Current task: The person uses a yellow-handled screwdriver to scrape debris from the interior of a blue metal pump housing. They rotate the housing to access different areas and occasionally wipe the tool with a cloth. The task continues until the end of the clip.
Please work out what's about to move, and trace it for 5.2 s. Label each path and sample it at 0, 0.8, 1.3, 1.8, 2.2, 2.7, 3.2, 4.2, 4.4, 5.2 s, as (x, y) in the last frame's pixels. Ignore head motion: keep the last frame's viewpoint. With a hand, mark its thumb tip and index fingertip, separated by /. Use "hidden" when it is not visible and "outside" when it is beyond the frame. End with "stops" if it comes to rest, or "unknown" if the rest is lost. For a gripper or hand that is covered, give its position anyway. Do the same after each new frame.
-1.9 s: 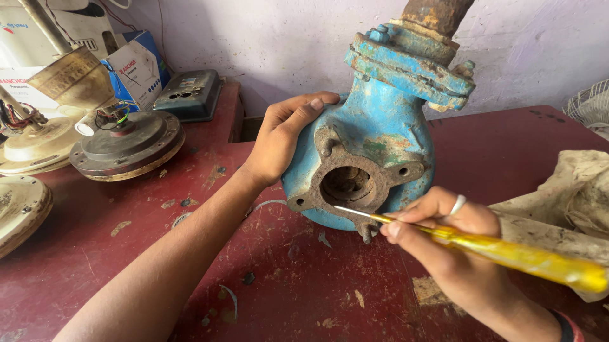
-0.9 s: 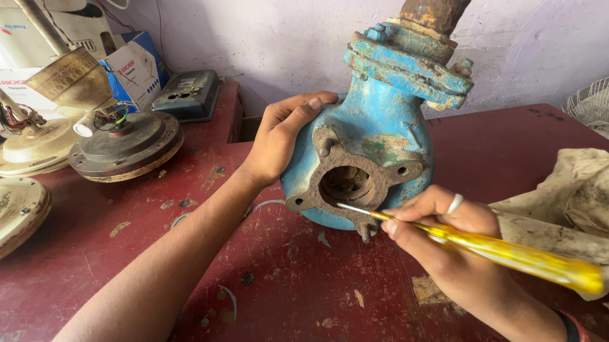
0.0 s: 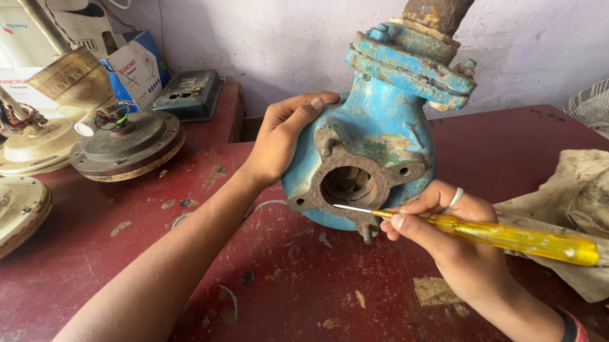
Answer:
yellow-handled screwdriver: (464, 229) (451, 226) (457, 227) (452, 233) (459, 240) (476, 234) (458, 246) (439, 227) (426, 232) (437, 231)
right hand: (398, 218)/(400, 221) (400, 215)/(399, 216) (402, 215)/(405, 215) (395, 219)/(398, 221) (383, 238)/(387, 238) (411, 217)/(400, 211) (396, 229)/(394, 218) (392, 216)/(386, 208) (388, 217)/(378, 207) (396, 214)/(382, 211)

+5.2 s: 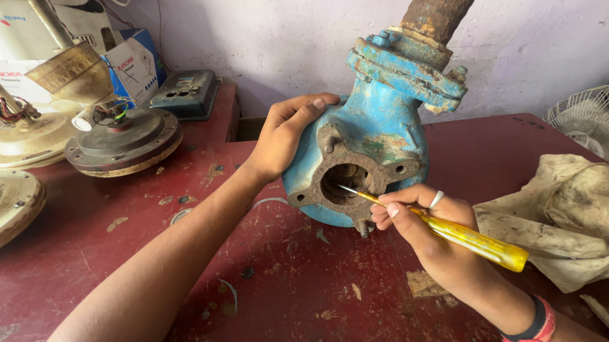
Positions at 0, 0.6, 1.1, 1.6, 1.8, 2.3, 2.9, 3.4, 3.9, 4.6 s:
yellow-handled screwdriver: (432, 223) (431, 225) (429, 225) (431, 231) (423, 229) (436, 224) (423, 192) (444, 181) (446, 181) (413, 184)
blue metal pump housing with rusty pipe: (370, 137) (371, 137) (370, 137) (371, 138) (370, 140) (368, 138) (365, 135) (367, 135) (369, 136) (357, 127)
right hand: (394, 207)/(380, 205) (391, 210)/(379, 204) (390, 210)/(376, 202) (385, 213)/(378, 206) (379, 214)/(370, 206) (388, 207)/(383, 199) (382, 198)/(372, 190) (386, 190)/(387, 181) (390, 186)/(389, 187) (381, 169)/(392, 183)

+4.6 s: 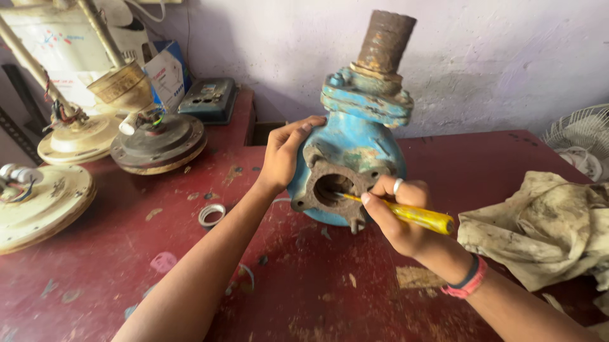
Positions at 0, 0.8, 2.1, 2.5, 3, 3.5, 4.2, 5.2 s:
yellow-handled screwdriver: (394, 209) (394, 231) (429, 237) (456, 238) (450, 242) (427, 238) (412, 230) (422, 229)
blue metal pump housing with rusty pipe: (352, 152) (354, 153) (366, 158) (367, 154) (366, 156) (364, 158) (361, 156) (366, 153)
left hand: (306, 126)/(323, 124) (303, 130)/(320, 129) (324, 126)/(324, 123) (340, 246)/(339, 209) (336, 251)/(347, 199) (323, 233)/(324, 208) (331, 203)/(340, 121) (329, 190)/(317, 118)
right hand: (367, 195)/(377, 207) (365, 229)/(368, 217) (411, 225)/(402, 221) (434, 221)/(426, 219) (427, 223)/(419, 222) (405, 225)/(399, 221) (391, 224)/(387, 216) (394, 221)/(388, 219)

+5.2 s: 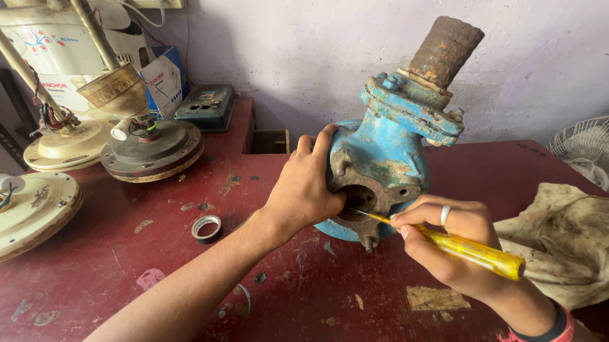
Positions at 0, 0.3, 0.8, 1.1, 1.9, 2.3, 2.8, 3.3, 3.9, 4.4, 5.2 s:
yellow-handled screwdriver: (438, 238) (442, 240) (436, 251) (426, 255) (430, 260) (429, 259) (421, 269) (420, 268) (407, 279) (409, 282) (411, 275)
left hand: (339, 197)/(329, 124) (342, 197)/(329, 125) (346, 182)/(326, 132) (323, 161)/(325, 148) stops
right hand: (408, 230)/(402, 227) (412, 231)/(403, 226) (410, 237)/(402, 233) (400, 237)/(397, 230) (403, 237)/(396, 237) (403, 236)/(394, 235) (396, 241)/(391, 237) (398, 241)/(390, 239) (372, 251)/(379, 247) (373, 247)/(384, 247) (373, 244)/(387, 246)

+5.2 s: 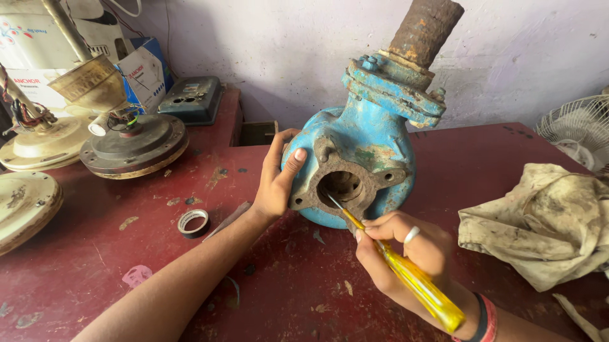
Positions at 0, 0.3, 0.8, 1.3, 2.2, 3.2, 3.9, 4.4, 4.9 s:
yellow-handled screwdriver: (395, 260) (397, 263) (400, 257) (397, 250) (306, 129) (466, 82) (404, 143) (360, 179) (417, 112)
blue metal pump housing with rusty pipe: (362, 143) (362, 147) (362, 146) (361, 146) (371, 148) (359, 150) (339, 140) (314, 147) (300, 146)
left hand: (302, 150)/(305, 137) (302, 151)/(305, 137) (302, 153)/(305, 139) (300, 154)/(304, 139) (298, 155)/(302, 135) (346, 118)/(342, 113) (304, 113)/(309, 117) (278, 122)/(286, 127) (224, 95)/(239, 69)
right hand: (357, 231)/(370, 233) (362, 233)/(374, 236) (366, 232)/(378, 233) (366, 226)/(376, 227) (277, 126)/(306, 140) (497, 40)/(461, 39) (370, 163)/(366, 155) (334, 195)/(334, 185) (393, 133)/(397, 118)

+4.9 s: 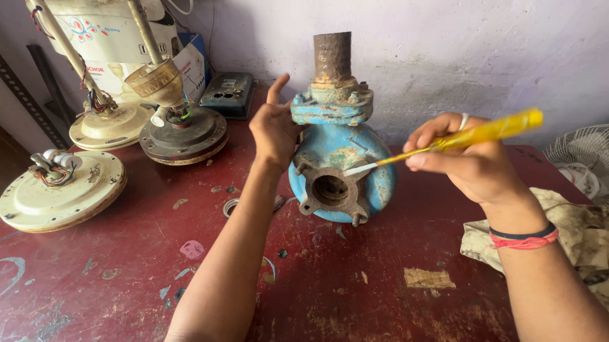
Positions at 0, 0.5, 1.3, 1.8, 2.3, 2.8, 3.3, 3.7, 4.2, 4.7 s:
yellow-handled screwdriver: (443, 143) (454, 122) (385, 160) (370, 165) (427, 90) (376, 137) (418, 119) (453, 80) (398, 97) (387, 90)
blue metal pump housing with rusty pipe: (337, 152) (328, 146) (325, 147) (317, 150) (320, 143) (320, 146) stops
left hand: (280, 103)/(292, 80) (299, 91)/(285, 80) (293, 79)/(281, 76) (290, 61)/(285, 74) (311, 72)/(255, 81) (305, 76)/(284, 69) (309, 78)/(315, 74) (299, 71)/(316, 79) (289, 72)/(306, 69) (290, 70)/(305, 69)
right hand: (422, 157)/(427, 146) (449, 99)/(447, 114) (373, 146)/(373, 166) (360, 163)/(361, 178) (441, 72)/(421, 86) (363, 134)/(368, 128) (394, 130)/(397, 132) (466, 64)/(446, 91) (397, 88)/(389, 99) (371, 97)/(378, 92)

